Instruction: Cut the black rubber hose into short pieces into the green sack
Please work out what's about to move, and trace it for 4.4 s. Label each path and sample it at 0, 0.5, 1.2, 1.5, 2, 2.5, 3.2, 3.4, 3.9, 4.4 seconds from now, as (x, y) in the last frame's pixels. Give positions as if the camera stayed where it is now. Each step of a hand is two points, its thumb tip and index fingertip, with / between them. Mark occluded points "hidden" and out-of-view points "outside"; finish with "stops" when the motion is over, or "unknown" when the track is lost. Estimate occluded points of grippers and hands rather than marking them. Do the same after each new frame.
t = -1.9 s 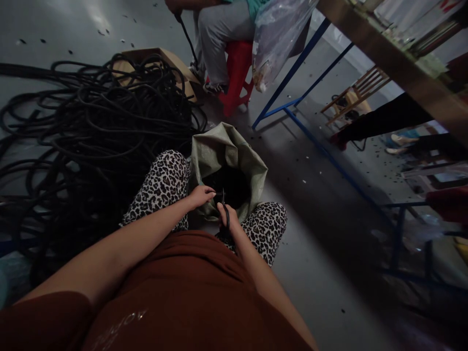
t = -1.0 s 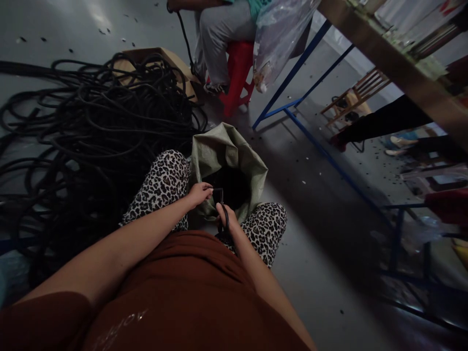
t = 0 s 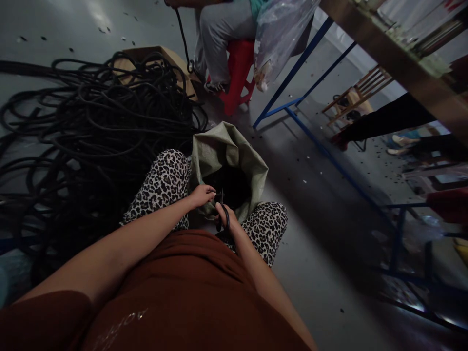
left hand: (216, 195)/(217, 193) (217, 195)/(218, 192) (215, 192)/(215, 188) (216, 194)/(217, 191) (218, 196)/(218, 193) (218, 195)/(218, 193) (220, 191)/(219, 185) (217, 186)/(214, 183) (210, 193)/(210, 190) (198, 166)/(202, 156)
right hand: (216, 204)/(215, 209) (218, 205)/(217, 211) (215, 205)/(214, 209) (215, 205)/(214, 209) (215, 205)/(214, 210) (216, 206)/(216, 212) (226, 201)/(223, 208) (226, 201)/(224, 208) (218, 210)/(218, 213) (214, 216)/(216, 219)

